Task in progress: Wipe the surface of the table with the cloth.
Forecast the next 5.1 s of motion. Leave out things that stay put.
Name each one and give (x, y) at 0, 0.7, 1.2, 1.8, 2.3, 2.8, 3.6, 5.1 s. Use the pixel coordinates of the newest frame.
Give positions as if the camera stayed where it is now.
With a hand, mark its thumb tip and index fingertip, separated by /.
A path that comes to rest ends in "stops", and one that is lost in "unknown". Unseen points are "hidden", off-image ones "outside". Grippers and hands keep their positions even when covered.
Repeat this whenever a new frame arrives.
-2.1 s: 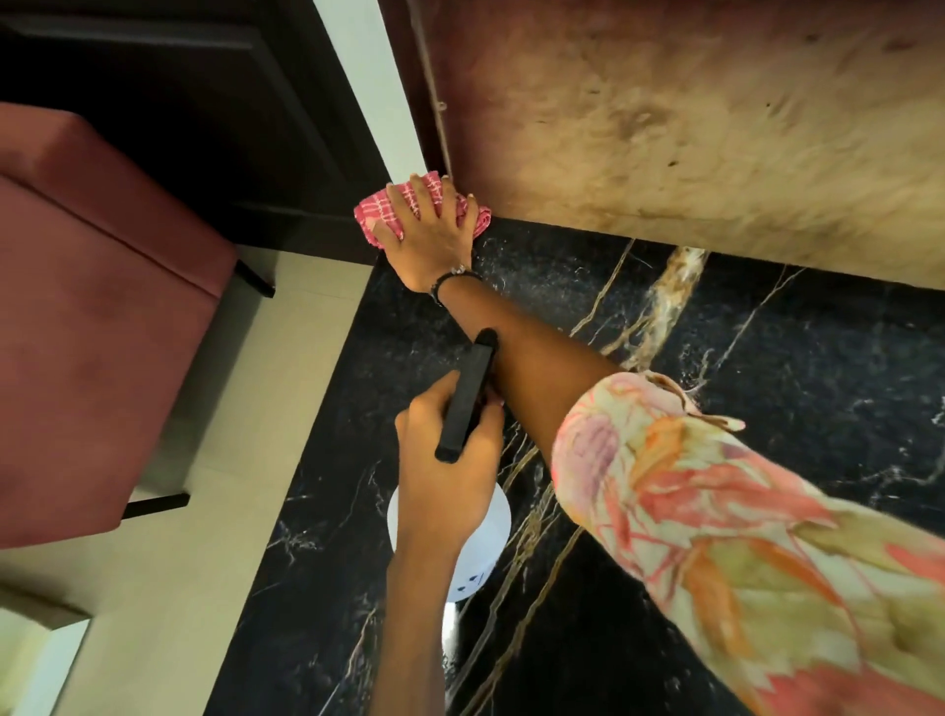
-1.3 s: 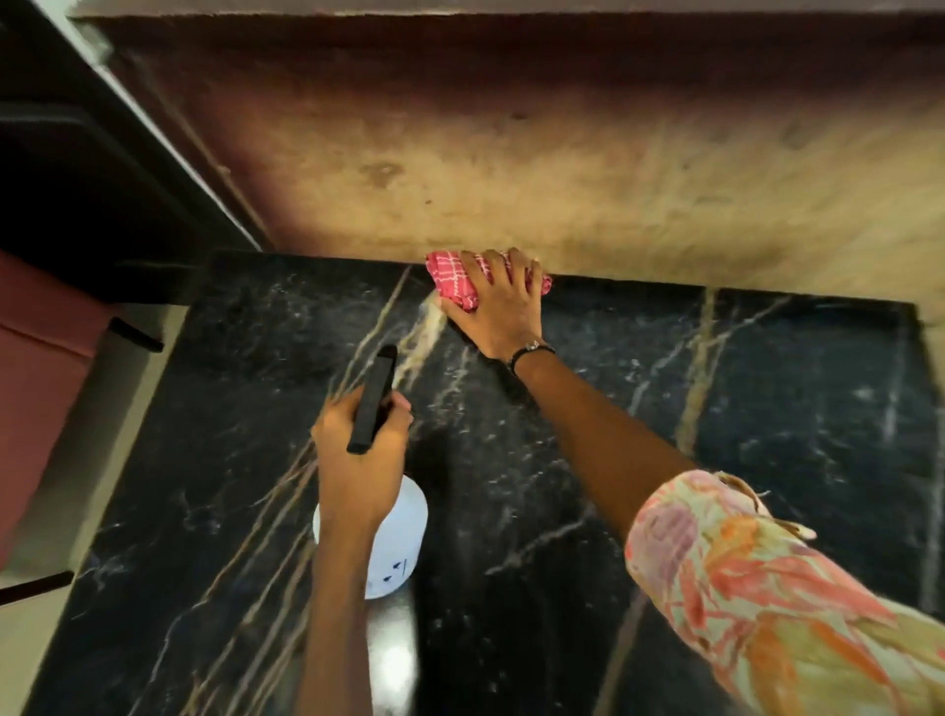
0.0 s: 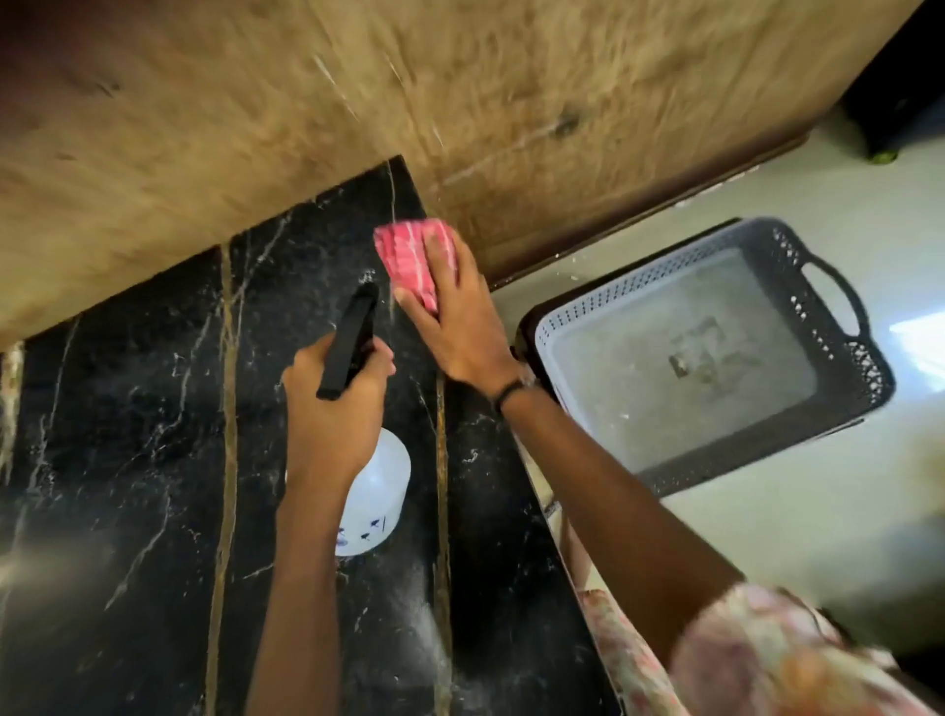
pink checked cloth: (416, 260) (456, 336) (528, 518) (559, 647) (531, 601) outside outside outside
white spray bottle with black trigger: (354, 450) (438, 467) (447, 577) outside outside outside outside outside
left hand: (384, 343)/(400, 360) (474, 365)/(496, 378) (497, 471)/(490, 491) (491, 680)/(482, 695) outside outside outside outside
right hand: (400, 288)/(433, 228) (439, 378)/(468, 305) (512, 575)/(534, 480) (544, 708)/(570, 604) (525, 650)/(534, 574) outside outside outside

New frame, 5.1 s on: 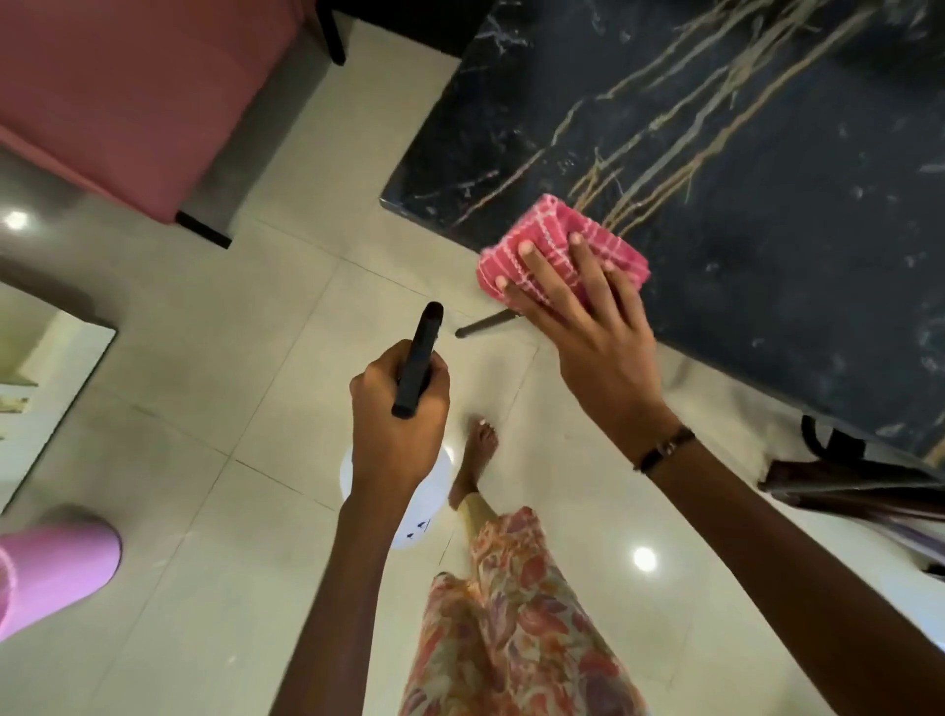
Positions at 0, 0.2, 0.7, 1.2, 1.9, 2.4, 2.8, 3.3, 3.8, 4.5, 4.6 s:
pink checked cloth: (560, 258) (463, 217) (500, 106) (483, 104) (535, 23) outside outside outside outside (774, 125) (737, 174)
white spray bottle with black trigger: (403, 452) (377, 413) (302, 284) (291, 185) (333, 61) outside outside outside outside (477, 29) (456, 55)
left hand: (434, 361)/(426, 383) (408, 330)/(401, 352) (339, 217)/(345, 230) (344, 137)/(352, 149) (405, 22)/(403, 35) outside outside outside outside outside outside
right hand: (574, 315)/(521, 263) (479, 274)/(422, 212) (498, 71)/(493, 47) (431, 108)/(436, 85) (464, 1)/(489, 11) outside outside outside outside (730, 98)/(770, 76) (692, 135)/(740, 110)

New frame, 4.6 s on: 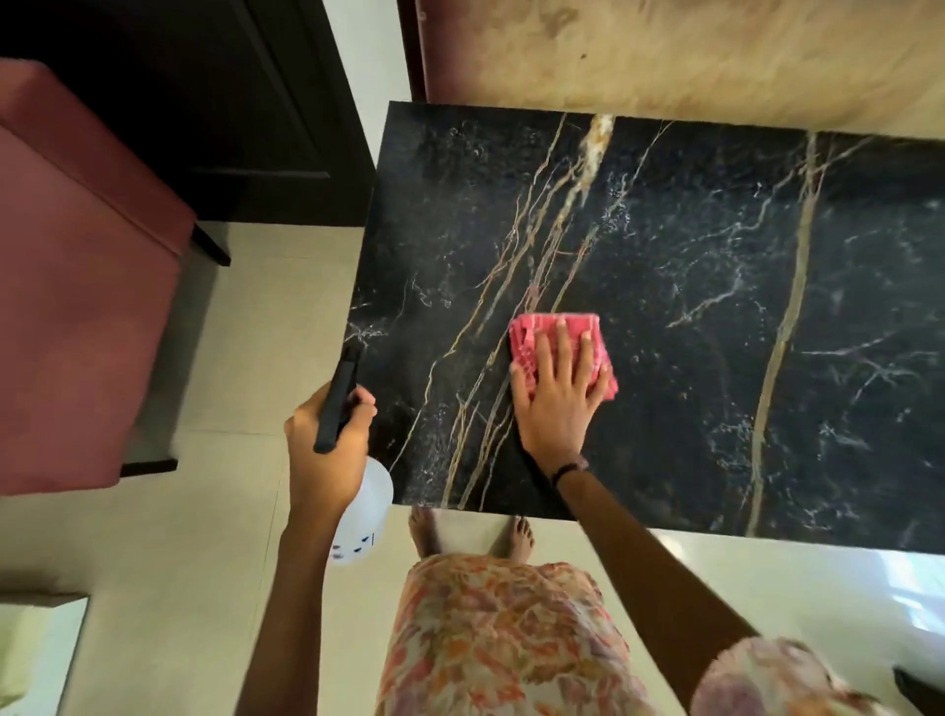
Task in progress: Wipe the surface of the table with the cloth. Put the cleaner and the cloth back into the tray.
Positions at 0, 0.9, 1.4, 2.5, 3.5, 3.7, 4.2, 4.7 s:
pink checked cloth: (561, 354) (494, 418) (449, 457) stops
white spray bottle with black trigger: (341, 472) (295, 492) (323, 446) (495, 420) outside outside outside outside
left hand: (367, 401)/(378, 405) (304, 423)/(313, 429) (320, 394)/(331, 379) (513, 435)/(465, 376) outside outside outside outside
right hand: (516, 368)/(541, 334) (449, 448)/(470, 411) (388, 497)/(423, 422) (467, 501)/(534, 404) outside outside outside outside

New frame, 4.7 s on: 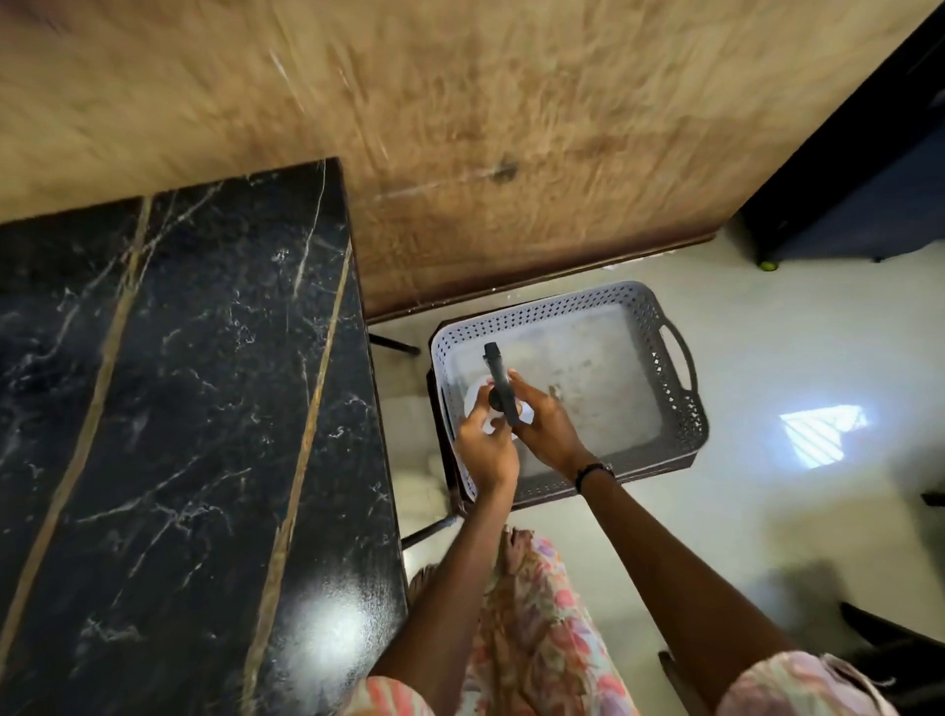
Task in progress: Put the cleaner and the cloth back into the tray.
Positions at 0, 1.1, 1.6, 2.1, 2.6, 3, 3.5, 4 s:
pink checked cloth: outside outside outside outside outside outside (206, 600) (609, 427)
left hand: (503, 409)/(494, 390) (125, 534)/(119, 517) outside outside outside outside (139, 620)/(149, 585) (611, 460)/(591, 433)
right hand: (507, 417)/(503, 380) (182, 511)/(135, 483) outside outside outside outside (171, 648)/(223, 555) (648, 426)/(650, 386)

